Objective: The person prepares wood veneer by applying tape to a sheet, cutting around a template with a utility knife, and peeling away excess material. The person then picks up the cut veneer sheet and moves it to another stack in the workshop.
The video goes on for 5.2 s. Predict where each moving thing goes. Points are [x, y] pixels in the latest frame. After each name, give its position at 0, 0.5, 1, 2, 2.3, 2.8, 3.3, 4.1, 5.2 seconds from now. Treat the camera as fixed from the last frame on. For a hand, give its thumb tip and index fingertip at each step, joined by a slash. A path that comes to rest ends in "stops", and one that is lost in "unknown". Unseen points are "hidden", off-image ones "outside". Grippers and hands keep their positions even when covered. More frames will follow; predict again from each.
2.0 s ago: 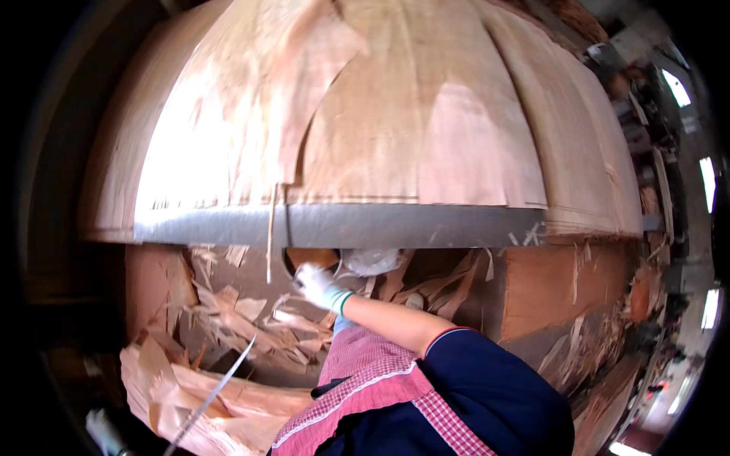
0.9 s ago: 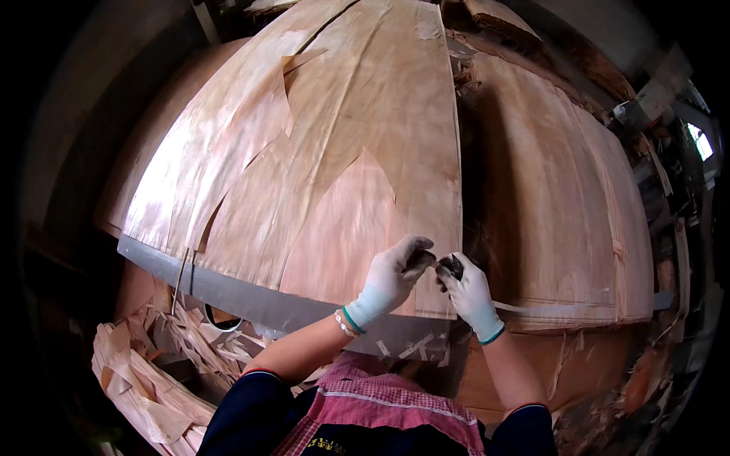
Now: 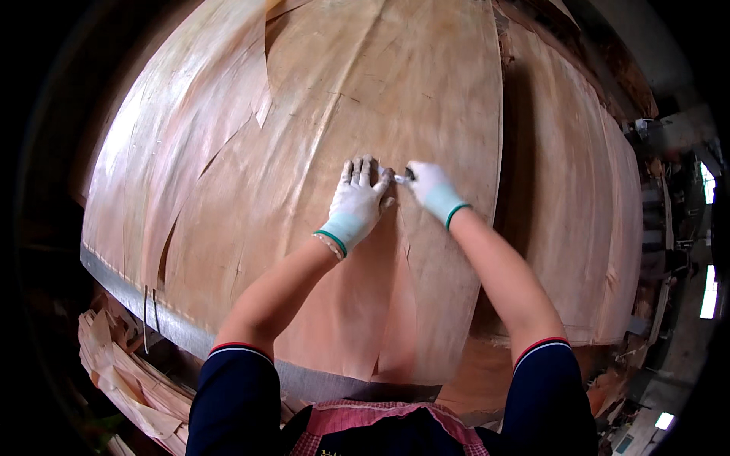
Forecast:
white tape strip: [401, 179] [425, 191] [453, 337] [439, 286] [409, 237] [463, 259] [479, 376] [419, 394] [433, 364]
dark utility knife: [409, 173] [432, 184] [403, 345] [453, 285] [414, 226] [475, 258] [493, 376] [460, 392] [449, 358]
left hand: [387, 195]/[386, 168] [402, 223]/[406, 203] [398, 286]/[386, 272] [396, 276]/[387, 270] [408, 265]/[408, 241] [372, 267]/[373, 253] [405, 355]/[399, 334] [381, 393]/[380, 390] [425, 379]/[419, 359]
right hand: [400, 172]/[416, 174] [422, 192]/[433, 193] [399, 348]/[404, 342] [442, 287]/[445, 287] [404, 235]/[413, 232] [462, 261]/[472, 263] [484, 377]/[485, 374] [449, 397]/[451, 393] [444, 367]/[445, 363]

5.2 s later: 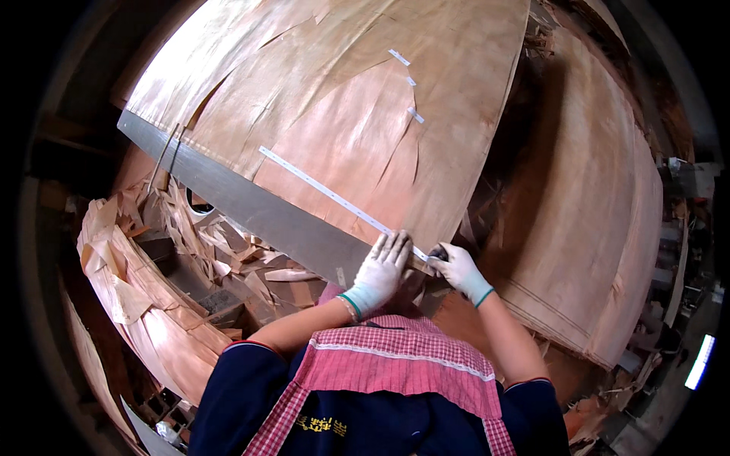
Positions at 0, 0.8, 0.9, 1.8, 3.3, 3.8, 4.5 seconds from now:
white tape strip: [420, 253] hidden hidden [437, 127] [446, 246] [458, 222] [478, 240]
dark utility knife: [438, 253] [435, 194] [444, 194] [370, 130] [487, 236] [506, 224] [558, 277]
large tan veneer sheet: [342, 68] [342, 68] [342, 68] [342, 68] [329, 49] [333, 35] [343, 17]
broad tan veneer offcut: hidden hidden hidden hidden [358, 203] [342, 187] [189, 300]
left hand: [409, 268]/[407, 240] [425, 219]/[426, 189] [421, 221]/[422, 190] [331, 120]/[334, 100] [292, 198]/[304, 202] [303, 196]/[307, 195] [156, 342]/[156, 342]
right hand: [431, 261]/[433, 259] [425, 200]/[429, 198] [441, 196]/[447, 191] [361, 127]/[366, 135] [488, 190]/[486, 190] [531, 169]/[525, 164] [568, 254]/[570, 238]

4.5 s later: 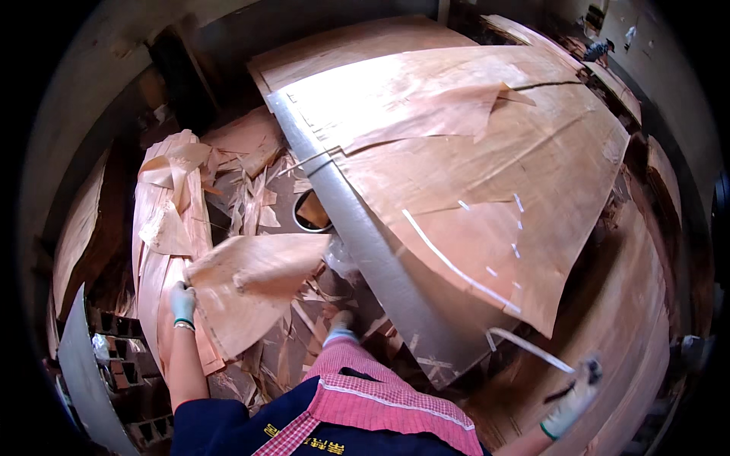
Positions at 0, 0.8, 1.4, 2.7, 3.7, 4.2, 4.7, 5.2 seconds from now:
white tape strip: [530, 348] [204, 144] [195, 89] [351, 53] [395, 67] [364, 67] [354, 67] [368, 77]
dark utility knife: [574, 384] [214, 126] [203, 86] [339, 63] [380, 71] [353, 64] [347, 70] [355, 76]
broad tan veneer offcut: [253, 283] [208, 201] hidden hidden hidden hidden hidden hidden
left hand: [190, 289]/[189, 288] [193, 197]/[196, 193] [192, 92]/[196, 87] [361, 45]/[364, 45] [400, 68]/[414, 68] [378, 67]/[377, 70] [371, 66]/[369, 72] [378, 79]/[379, 82]
right hand: [585, 368]/[589, 360] [211, 117]/[223, 112] [199, 89]/[200, 85] [338, 60]/[338, 62] [377, 69]/[376, 70] [358, 62]/[357, 66] [350, 68]/[346, 71] [359, 74]/[358, 77]

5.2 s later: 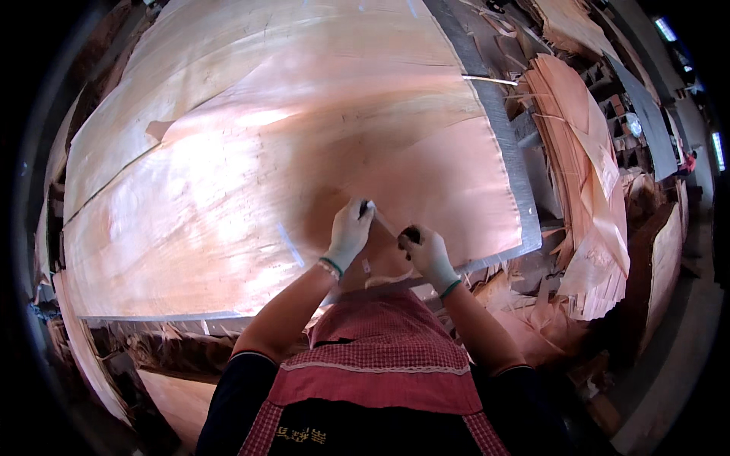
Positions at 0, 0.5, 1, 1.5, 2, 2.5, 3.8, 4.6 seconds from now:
white tape strip: [386, 226] [411, 179] [410, 172] [452, 179] [473, 165] [540, 262] hidden hidden
dark utility knife: [409, 236] [425, 178] [430, 172] [463, 153] [481, 133] [549, 257] [523, 217] [503, 249]
large tan veneer sheet: [274, 137] [274, 137] [274, 137] [274, 137] [274, 137] [274, 137] [274, 137] [386, 130]
left hand: [370, 207]/[369, 204] [391, 162]/[386, 140] [386, 163]/[386, 141] [438, 149]/[441, 133] [467, 139]/[469, 124] [396, 165]/[394, 155] [468, 270]/[469, 241] [456, 181]/[446, 173]
right hand: [400, 238]/[402, 239] [423, 182]/[427, 181] [425, 175]/[431, 177] [453, 144]/[455, 146] [481, 136]/[482, 132] [548, 262]/[548, 254] [517, 220]/[522, 217] [492, 229]/[491, 239]

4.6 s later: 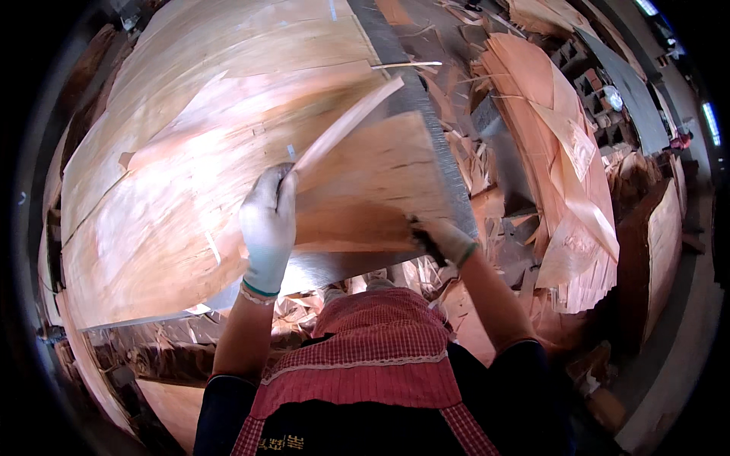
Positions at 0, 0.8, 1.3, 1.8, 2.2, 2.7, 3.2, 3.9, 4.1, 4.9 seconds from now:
dark utility knife: [428, 243] [515, 246] [432, 289] [238, 268] [170, 297] [105, 330] [82, 337] [72, 318] [70, 316] [65, 308]
large tan veneer sheet: [211, 148] [129, 167] stops
long pointed pink veneer piece: [228, 108] [203, 129] [212, 121] [85, 282] [111, 377] [112, 398] [91, 386] [70, 357] [58, 345] [71, 313]
left hand: [291, 176]/[287, 170] [203, 157]/[188, 140] [171, 138]/[171, 131] [84, 373]/[77, 364] [115, 419]/[111, 414] [110, 422]/[110, 419] [92, 407]/[91, 405] [66, 369]/[65, 367] unknown
right hand: [413, 222]/[413, 232] [521, 220]/[517, 222] [440, 260]/[434, 263] [226, 259]/[231, 263] [160, 285]/[163, 290] [104, 332]/[109, 335] [83, 342]/[86, 342] [70, 316]/[72, 317] [67, 312]/[69, 314] [65, 310]/[67, 311]

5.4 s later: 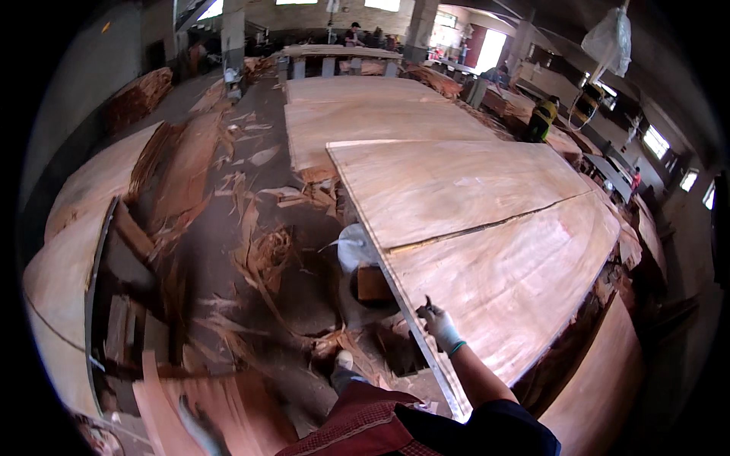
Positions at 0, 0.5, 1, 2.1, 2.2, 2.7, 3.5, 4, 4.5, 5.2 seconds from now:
dark utility knife: [428, 308] [429, 250] [390, 216] [368, 160] [378, 153] [432, 280] [410, 259] [496, 206] [508, 205] [492, 181]
large tan veneer sheet: [490, 234] [490, 234] [490, 234] [469, 199] [471, 197] [493, 230] [503, 182] stops
long thin wooden stick: [490, 226] [490, 226] [453, 194] [409, 148] [409, 148] [420, 159] hidden hidden hidden hidden
left hand: [202, 411]/[189, 401] [346, 242]/[348, 235] [362, 220]/[358, 224] [352, 149]/[352, 148] [359, 155]/[361, 149] [345, 209]/[340, 213] [368, 175]/[370, 171] [430, 206]/[433, 198] stops
right hand: [421, 310]/[418, 312] [422, 247]/[431, 257] [378, 214]/[379, 220] [367, 147]/[367, 155] [375, 149]/[374, 154] [436, 269]/[434, 268] [400, 250]/[402, 260] [487, 204]/[494, 210] [492, 202]/[495, 206] [496, 170]/[495, 174]

